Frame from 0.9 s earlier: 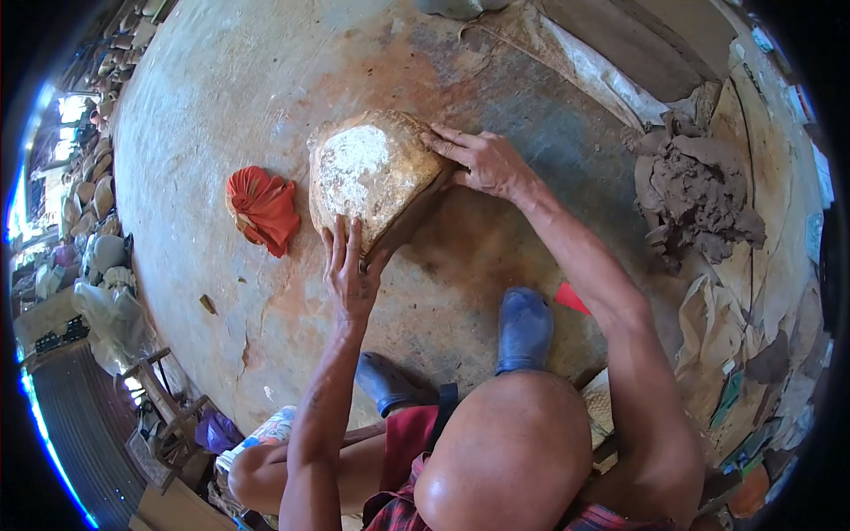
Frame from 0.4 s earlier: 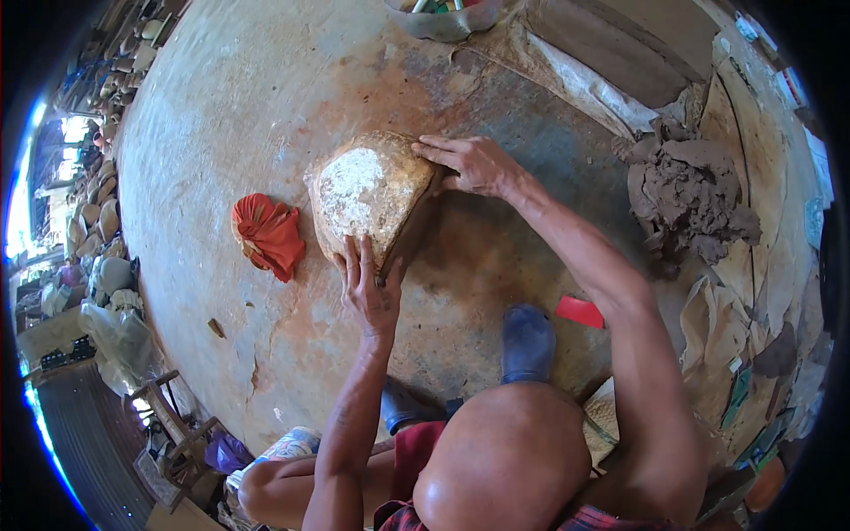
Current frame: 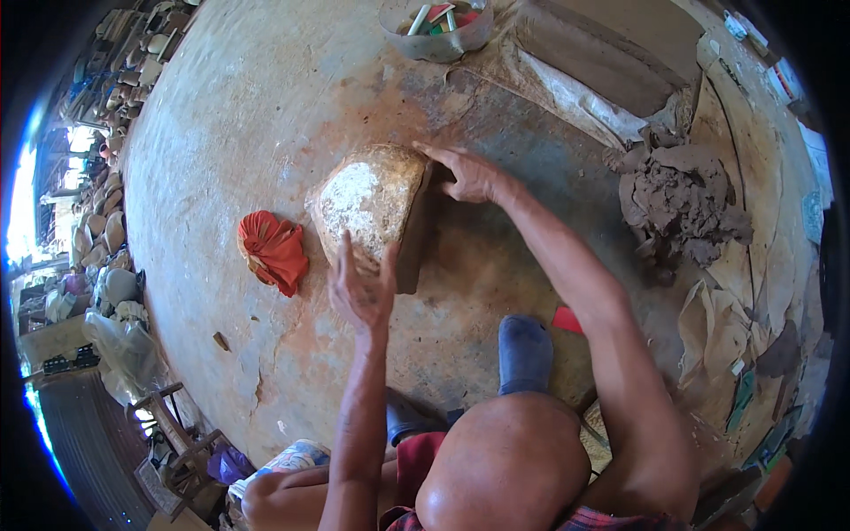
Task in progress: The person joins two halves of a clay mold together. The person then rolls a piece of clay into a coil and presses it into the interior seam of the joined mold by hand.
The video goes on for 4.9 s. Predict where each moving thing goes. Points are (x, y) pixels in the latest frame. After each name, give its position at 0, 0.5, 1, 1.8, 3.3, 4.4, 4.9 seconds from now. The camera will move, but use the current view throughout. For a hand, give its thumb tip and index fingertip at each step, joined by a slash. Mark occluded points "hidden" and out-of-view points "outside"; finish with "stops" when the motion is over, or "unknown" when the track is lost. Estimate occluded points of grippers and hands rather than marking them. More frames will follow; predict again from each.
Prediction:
piece of excess brown clay: hidden hidden hidden (437, 210) (437, 246) (440, 285) (430, 274)
left hand: (395, 248)/(347, 234) (379, 194)/(328, 175) (379, 197)/(338, 180) (378, 198)/(350, 187) (380, 196)/(350, 186) stops
right hand: (434, 185)/(413, 148) (446, 208)/(446, 193) (447, 206)/(433, 186) (441, 220)/(441, 196) (440, 251)/(438, 228) (435, 300)/(434, 279) (427, 285)/(431, 264)

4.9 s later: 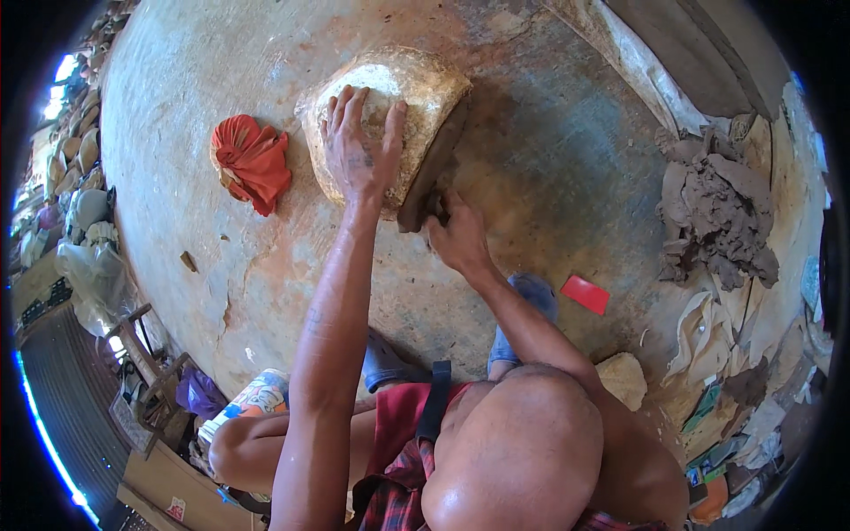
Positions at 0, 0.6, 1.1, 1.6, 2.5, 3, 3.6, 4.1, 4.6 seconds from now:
piece of excess brown clay: (437, 207) (444, 212) (433, 218) (430, 231) (470, 159) (477, 141) (719, 136) hidden hidden
right hand: (432, 220)/(439, 195) (425, 216)/(439, 194) (403, 232)/(432, 198) (411, 241)/(426, 233) (452, 170)/(464, 163) (452, 149)/(466, 136) (730, 149)/(732, 133) (743, 258)/(773, 264) (624, 293)/(642, 267)

